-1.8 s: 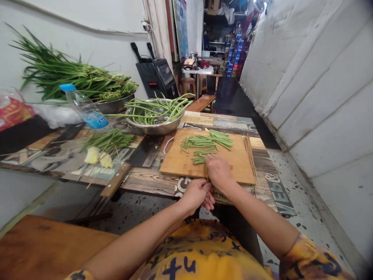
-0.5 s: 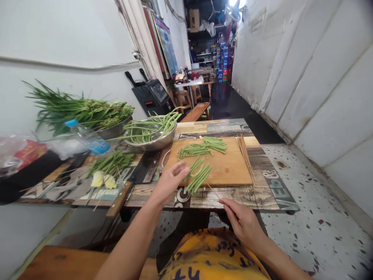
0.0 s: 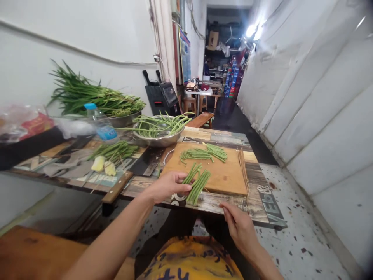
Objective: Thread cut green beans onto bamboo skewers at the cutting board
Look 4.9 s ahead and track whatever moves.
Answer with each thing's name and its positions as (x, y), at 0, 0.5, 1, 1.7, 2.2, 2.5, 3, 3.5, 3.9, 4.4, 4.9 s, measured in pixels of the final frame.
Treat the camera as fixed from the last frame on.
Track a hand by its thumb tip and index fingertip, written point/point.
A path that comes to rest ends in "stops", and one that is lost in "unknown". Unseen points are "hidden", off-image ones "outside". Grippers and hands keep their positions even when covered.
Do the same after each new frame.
bunch of cut green beans: (196, 184) (194, 182) (192, 185) (186, 190) (186, 193) (186, 190) (186, 192) (188, 191) (195, 181) stops
bamboo skewer: (211, 198) (209, 196) (207, 200) (204, 202) (204, 203) (205, 201) (203, 202) (203, 203) (207, 196) hidden hidden
left hand: (196, 190)/(197, 188) (194, 186)/(189, 184) (188, 187)/(191, 177) (192, 180)/(192, 178) (192, 179)/(192, 177) (190, 170)/(193, 168) (191, 179)/(186, 179) (192, 177)/(197, 173) (199, 173)/(201, 157) (194, 172)/(193, 174) (195, 172)/(193, 175)
right hand: (227, 211)/(221, 205) (225, 210)/(218, 203) (222, 212)/(216, 206) (218, 215)/(211, 210) (218, 216)/(212, 212) (219, 214)/(213, 211) (217, 215)/(212, 212) (215, 215)/(210, 213) (217, 203)/(212, 203) (203, 192)/(195, 176) (201, 188)/(196, 176)

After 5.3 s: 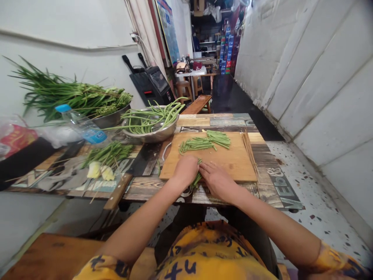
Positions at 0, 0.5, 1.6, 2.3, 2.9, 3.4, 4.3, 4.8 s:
bunch of cut green beans: (198, 176) (197, 178) (202, 168) (167, 159) (157, 156) (199, 164) (205, 169) (204, 169)
bamboo skewer: hidden hidden (215, 185) (186, 187) (171, 190) (198, 203) (202, 205) (202, 202)
left hand: (197, 165)/(197, 167) (197, 165)/(197, 168) (204, 182)/(206, 164) (180, 179)/(184, 174) (156, 168)/(165, 174) (205, 174)/(206, 186) (203, 168)/(208, 168) (204, 165)/(207, 169)
right hand: (205, 180)/(198, 168) (205, 179)/(196, 169) (228, 195)/(221, 192) (191, 193)/(185, 190) (179, 207)/(174, 210) (204, 168)/(204, 171) (206, 166)/(202, 165) (207, 166)/(203, 167)

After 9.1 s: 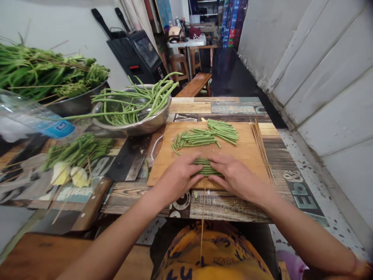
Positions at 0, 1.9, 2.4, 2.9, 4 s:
bunch of cut green beans: (206, 167) (19, 128) (72, 144) (85, 140) (85, 140)
bamboo skewer: (204, 211) (24, 188) (53, 185) hidden hidden
left hand: (203, 174)/(206, 171) (62, 200)/(84, 200) (70, 173)/(68, 186) (117, 203)/(120, 182) (273, 149)/(269, 148)

